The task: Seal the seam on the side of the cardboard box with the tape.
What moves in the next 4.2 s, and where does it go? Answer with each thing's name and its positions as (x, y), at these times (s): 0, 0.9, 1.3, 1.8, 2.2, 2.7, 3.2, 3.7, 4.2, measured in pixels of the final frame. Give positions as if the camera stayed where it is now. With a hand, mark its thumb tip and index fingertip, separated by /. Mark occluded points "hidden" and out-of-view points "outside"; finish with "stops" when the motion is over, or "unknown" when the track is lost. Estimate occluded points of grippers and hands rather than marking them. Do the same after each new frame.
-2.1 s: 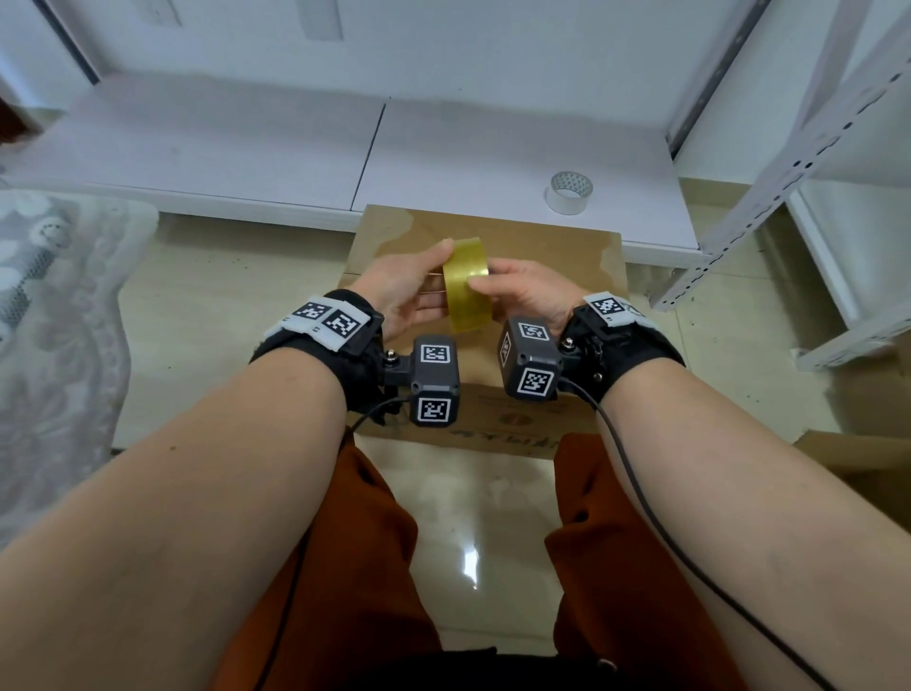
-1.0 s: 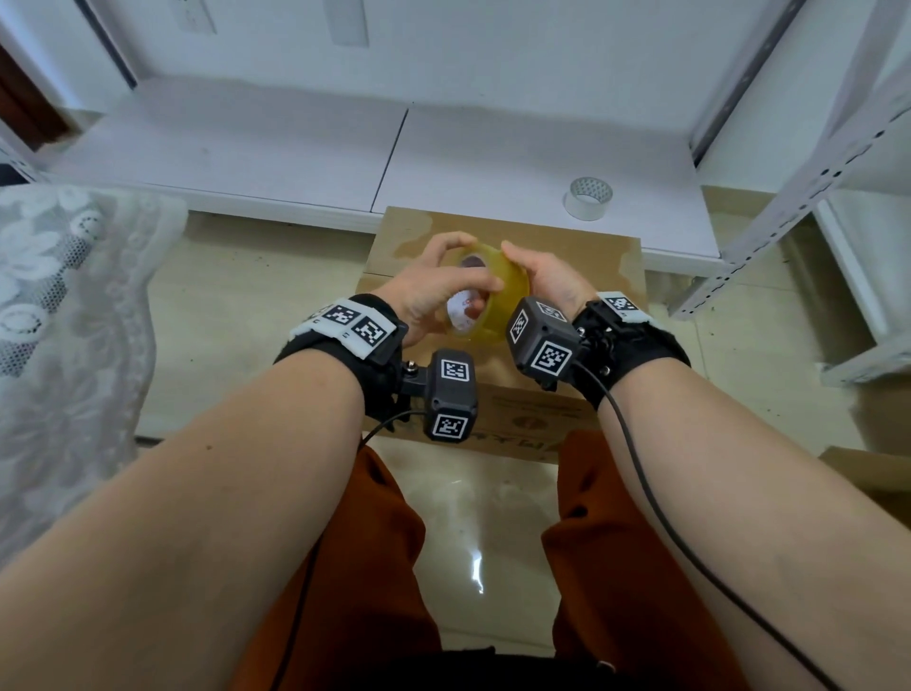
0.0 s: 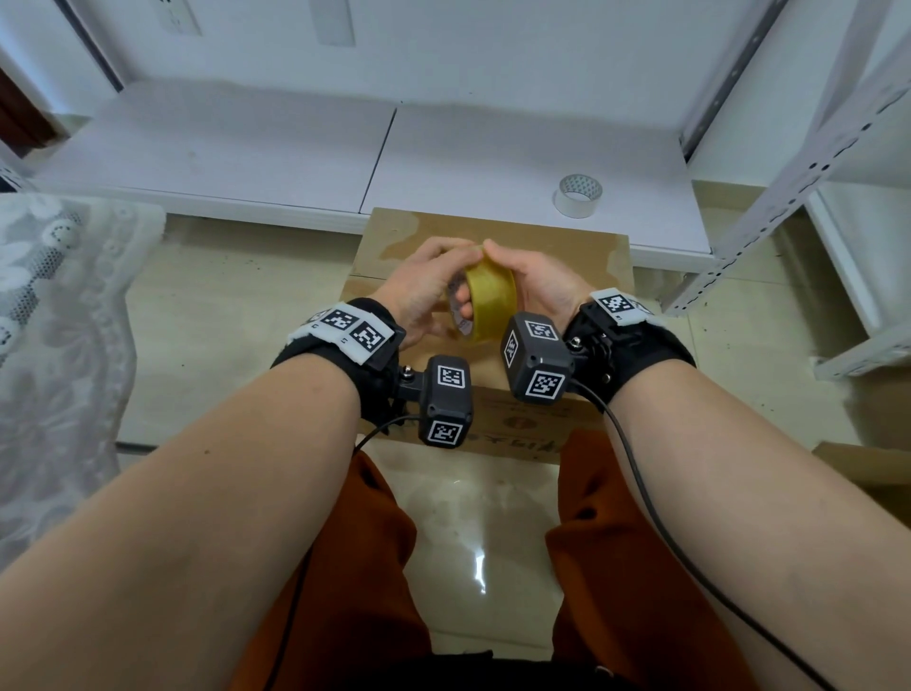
yellowish clear packing tape roll: (484, 299) (488, 311) (491, 338) (482, 282) (490, 286) (480, 300) (481, 300) (480, 310) (482, 299)
left hand: (486, 253)/(480, 256) (463, 264)/(480, 266) (500, 303)/(497, 305) (478, 296)/(472, 282) (494, 308)/(467, 283) (496, 335)/(471, 266) (496, 337)/(470, 266) (497, 338)/(465, 276) (493, 329)/(475, 257)
right hand: (480, 246)/(454, 280) (465, 268)/(464, 292) (464, 262)/(474, 314) (511, 240)/(515, 280) (491, 255)/(483, 276) (481, 288)/(466, 292) (485, 286)/(467, 298) (483, 285)/(472, 307) (491, 261)/(469, 286)

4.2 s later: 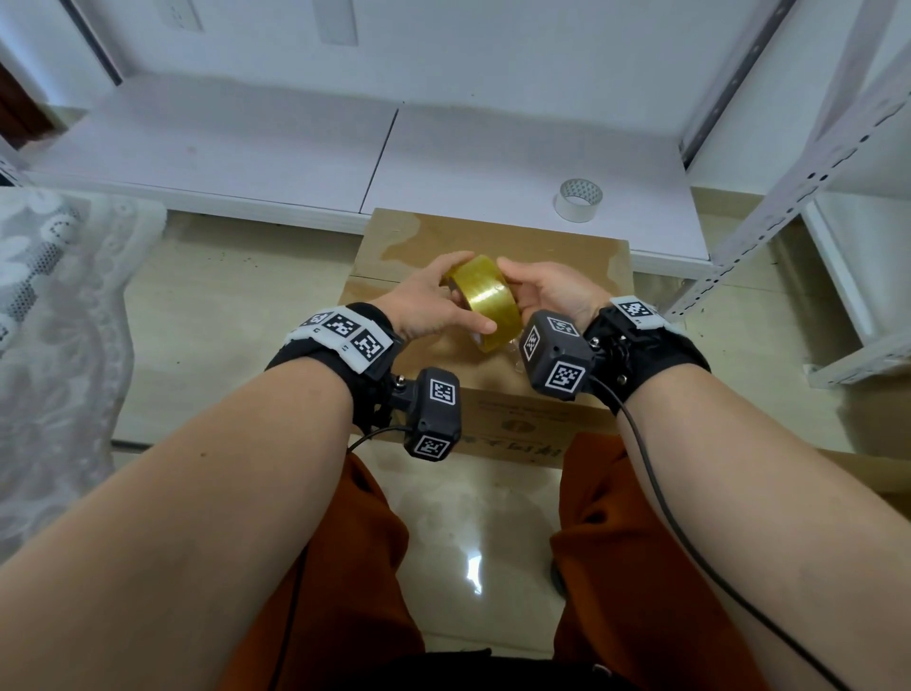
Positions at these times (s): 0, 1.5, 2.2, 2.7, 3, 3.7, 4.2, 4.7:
yellowish clear packing tape roll: (484, 302) (502, 297) (505, 297) (503, 291) (504, 288) (508, 275) (510, 266) (510, 262)
left hand: (494, 332)/(476, 260) (505, 297)/(513, 258) (504, 296)/(510, 270) (495, 329)/(501, 277) (498, 333)/(502, 273) (493, 326)/(503, 270) (502, 316)/(502, 263) (497, 311)/(496, 279)
right hand: (494, 265)/(470, 289) (518, 247)/(488, 271) (522, 238)/(493, 269) (520, 232)/(493, 263) (527, 229)/(491, 263) (535, 222)/(498, 247) (539, 217)/(504, 239) (541, 217)/(504, 236)

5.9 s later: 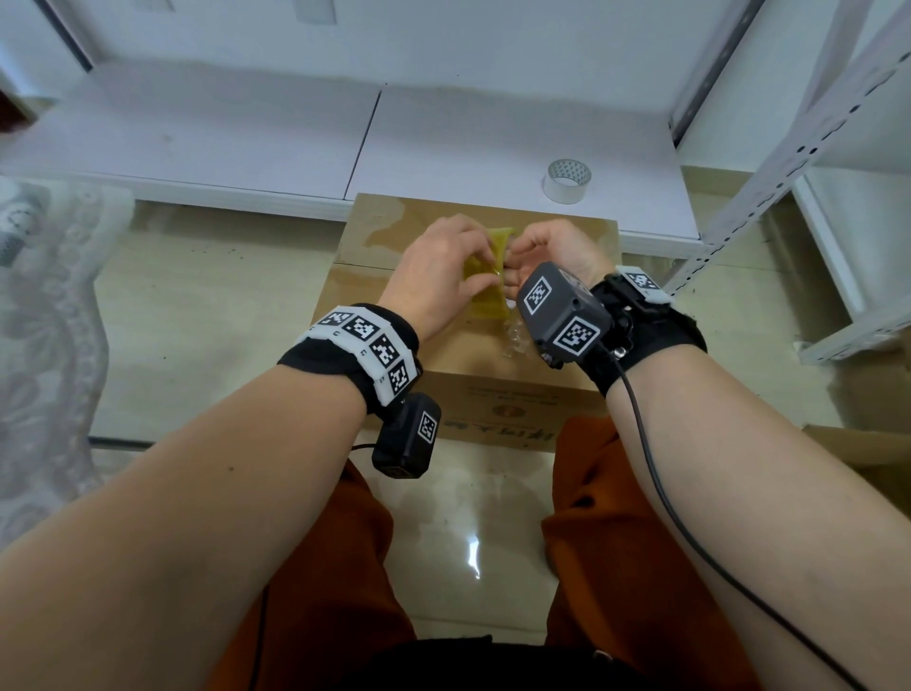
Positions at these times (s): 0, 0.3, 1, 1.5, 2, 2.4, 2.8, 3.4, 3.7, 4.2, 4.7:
yellowish clear packing tape roll: (488, 269) (482, 275) (474, 281) (469, 280) (474, 272) (469, 264) (475, 262) (488, 253) (489, 253) (493, 251) (484, 253)
left hand: (495, 277)/(487, 266) (483, 256)/(479, 255) (449, 229)/(442, 192) (450, 228)/(455, 228) (458, 222)/(462, 226) (433, 208)/(442, 214) (446, 218)/(452, 219) (451, 205)/(456, 208) (453, 209)/(460, 213) (455, 209)/(462, 214) (437, 226)/(451, 233)
right hand: (509, 259)/(510, 258) (495, 260)/(496, 254) (480, 259)/(474, 251) (476, 253)/(469, 247) (480, 237)/(477, 231) (464, 227)/(471, 240) (475, 219)/(480, 234) (487, 208)/(490, 231) (489, 203)/(494, 225) (497, 196)/(507, 239) (483, 204)/(489, 239)

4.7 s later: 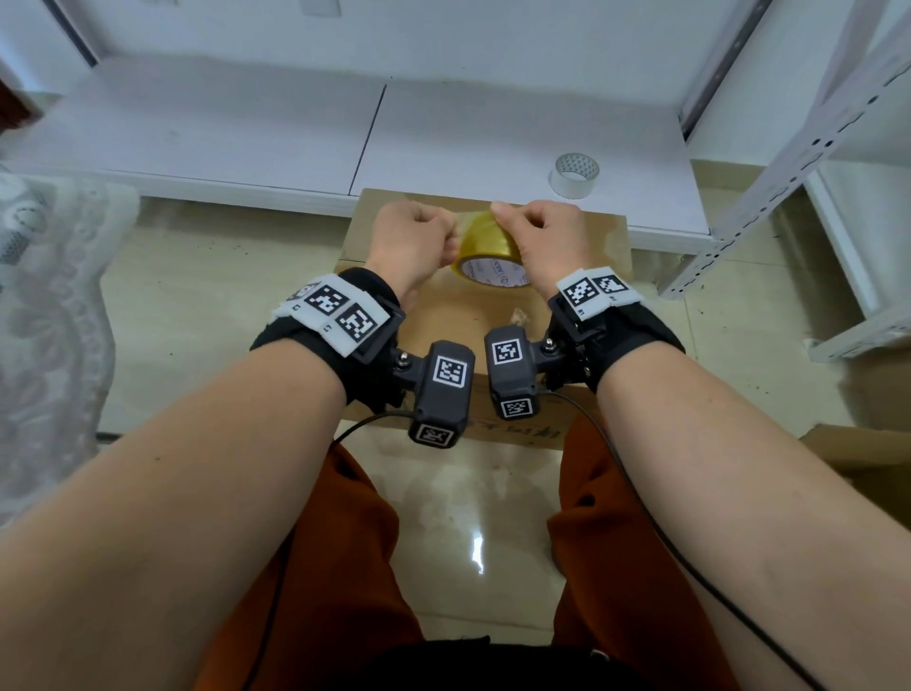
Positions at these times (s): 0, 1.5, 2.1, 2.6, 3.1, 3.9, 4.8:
yellowish clear packing tape roll: (492, 249) (482, 244) (472, 246) (399, 295) (449, 319) (441, 303) (414, 263)
left hand: (444, 222)/(459, 229) (441, 217)/(458, 211) (446, 229)/(442, 214) (364, 281)/(355, 278) (413, 327)/(412, 319) (406, 271)/(402, 236) (392, 221)/(394, 228)
right hand: (491, 200)/(497, 235) (482, 223)/(490, 238) (468, 223)/(478, 238) (392, 299)/(404, 306) (445, 339)/(450, 341) (419, 281)/(436, 290) (384, 237)/(393, 259)

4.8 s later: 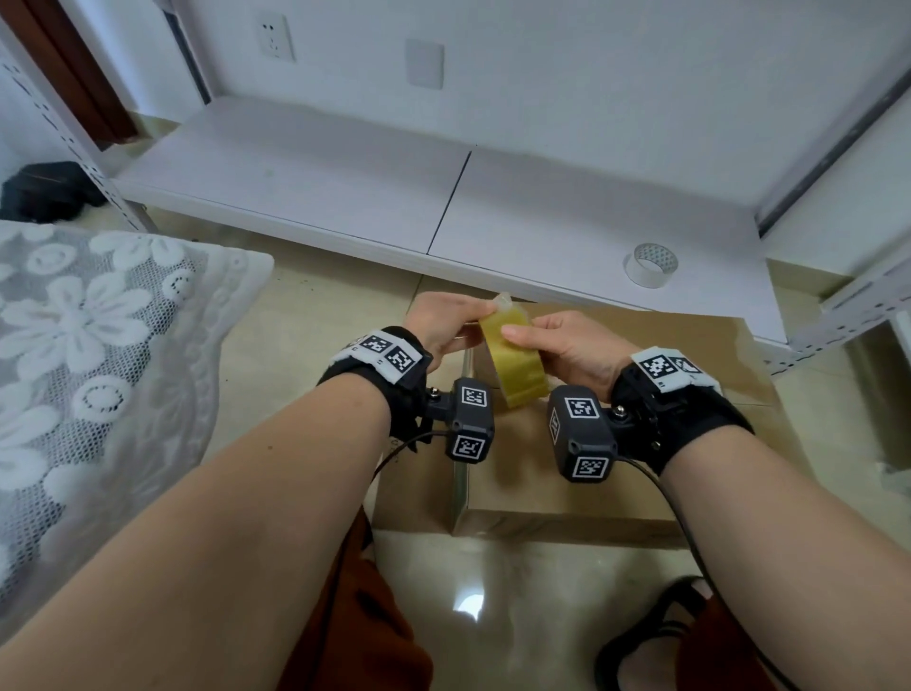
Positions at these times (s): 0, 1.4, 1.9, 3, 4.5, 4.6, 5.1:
yellowish clear packing tape roll: (514, 356) (486, 347) (495, 350) (497, 342) (493, 348) stops
left hand: (495, 310)/(492, 314) (476, 297)/(471, 298) (483, 289)/(475, 289) (467, 298)/(451, 277) (487, 305)/(471, 307) (487, 307)/(465, 302) (441, 340)/(478, 321)
right hand: (498, 335)/(496, 351) (469, 321)/(471, 334) (479, 301)/(470, 322) (485, 303)/(478, 321) (484, 302)/(469, 339) (484, 302)/(469, 339) (493, 296)/(473, 327)

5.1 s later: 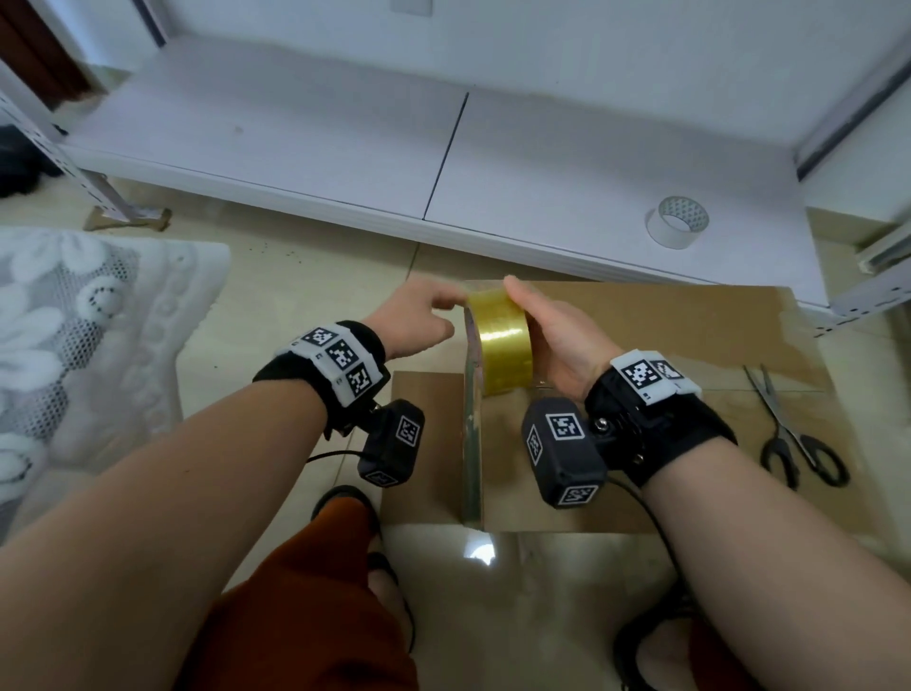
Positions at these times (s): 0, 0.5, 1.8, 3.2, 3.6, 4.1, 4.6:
yellowish clear packing tape roll: (498, 339) (496, 337) (499, 341) (503, 362) (499, 364) (506, 395) (502, 401)
left hand: (444, 328)/(485, 305) (473, 330)/(496, 304) (486, 353)/(492, 317) (511, 342)/(522, 361) (506, 336)/(521, 363) (520, 356)/(523, 384) (512, 352)/(523, 389)
right hand: (505, 279)/(480, 314) (522, 334)/(480, 285) (511, 344)/(487, 310) (516, 365)/(488, 328) (515, 347)/(489, 323) (522, 347)/(485, 328) (518, 373)/(483, 338)

